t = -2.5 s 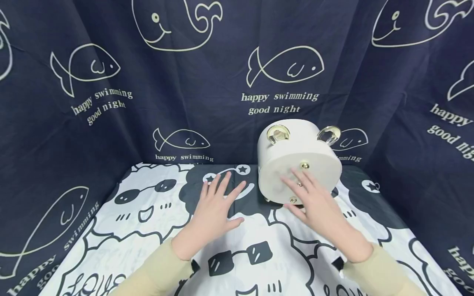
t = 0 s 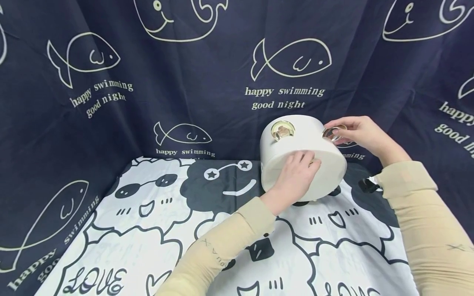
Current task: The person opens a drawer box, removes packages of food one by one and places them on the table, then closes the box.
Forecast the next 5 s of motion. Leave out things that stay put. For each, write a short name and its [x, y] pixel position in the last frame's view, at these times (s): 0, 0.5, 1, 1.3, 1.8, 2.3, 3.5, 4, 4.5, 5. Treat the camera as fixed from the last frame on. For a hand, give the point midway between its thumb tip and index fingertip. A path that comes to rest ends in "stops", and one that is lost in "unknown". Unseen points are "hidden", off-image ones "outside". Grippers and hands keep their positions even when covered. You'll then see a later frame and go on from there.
cream top drawer with gold knob: [307, 160] [307, 160] [307, 161] [307, 160] [307, 161] [308, 163] [311, 168] [312, 172] [312, 174] [314, 177]
left hand: [320, 165] [317, 168] [320, 166] [320, 165] [322, 167] [321, 170] [328, 183] [329, 189] [329, 192] [331, 198]

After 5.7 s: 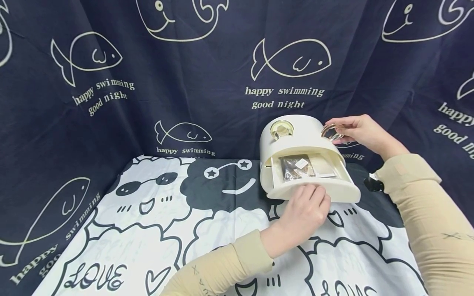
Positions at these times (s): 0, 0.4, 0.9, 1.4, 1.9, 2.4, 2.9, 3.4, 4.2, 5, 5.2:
clear plastic food packet: [306, 166] [306, 166] [306, 166] [306, 166] [306, 166] [306, 166] [306, 166] [312, 162] stops
left hand: [329, 199] [331, 199] [327, 194] [329, 193] [332, 189] [330, 187] [316, 164] [304, 162] [300, 171] [308, 165] [309, 163]

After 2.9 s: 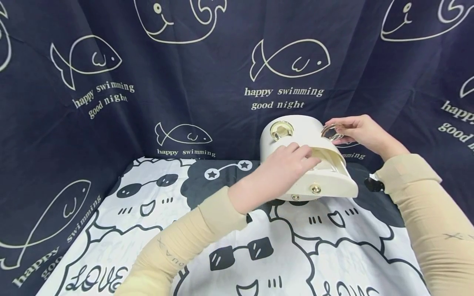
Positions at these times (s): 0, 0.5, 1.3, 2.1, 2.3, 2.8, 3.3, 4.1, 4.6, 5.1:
clear plastic food packet: [318, 164] [309, 163] [311, 164] [313, 162] [314, 162] [316, 159] [321, 159] [323, 160] [325, 157] [331, 153]
left hand: [315, 164] [303, 163] [299, 171] [308, 165] [308, 164] [312, 159] [313, 153] [314, 149] [315, 147] [322, 145]

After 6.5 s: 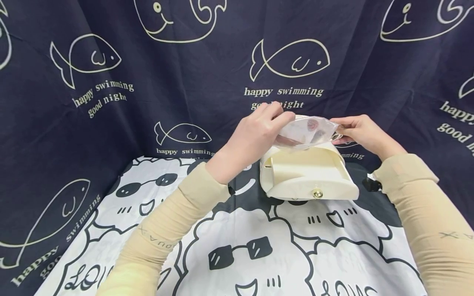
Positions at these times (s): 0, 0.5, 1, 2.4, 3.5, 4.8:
clear plastic food packet: [305, 132] [279, 127] [253, 128] [243, 145] [241, 156] [234, 167]
left hand: [291, 121] [263, 115] [240, 119] [232, 145] [234, 155] [227, 169]

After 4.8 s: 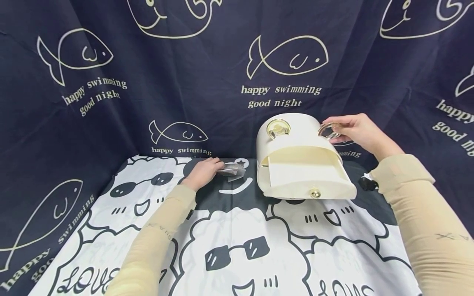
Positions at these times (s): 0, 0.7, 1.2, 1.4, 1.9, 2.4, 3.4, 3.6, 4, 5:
clear plastic food packet: [230, 169] [228, 174] [227, 174] [228, 175] [222, 179] stops
left hand: [223, 169] [227, 180] [226, 184] [225, 183] [226, 187] [234, 186] [256, 194] [265, 195] [286, 193] [322, 203]

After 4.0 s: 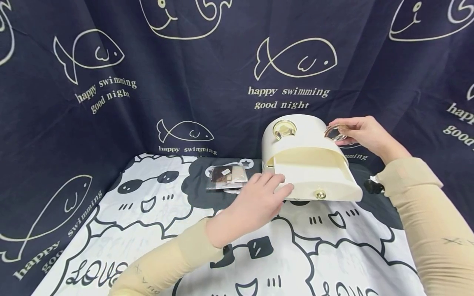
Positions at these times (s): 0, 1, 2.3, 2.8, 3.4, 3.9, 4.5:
cream top drawer with gold knob: [314, 177] [314, 179] [313, 176] [312, 172] [311, 169] [310, 166] [309, 164]
left hand: [290, 194] [326, 205] [330, 202] [329, 195] [328, 189] [325, 181] [324, 176]

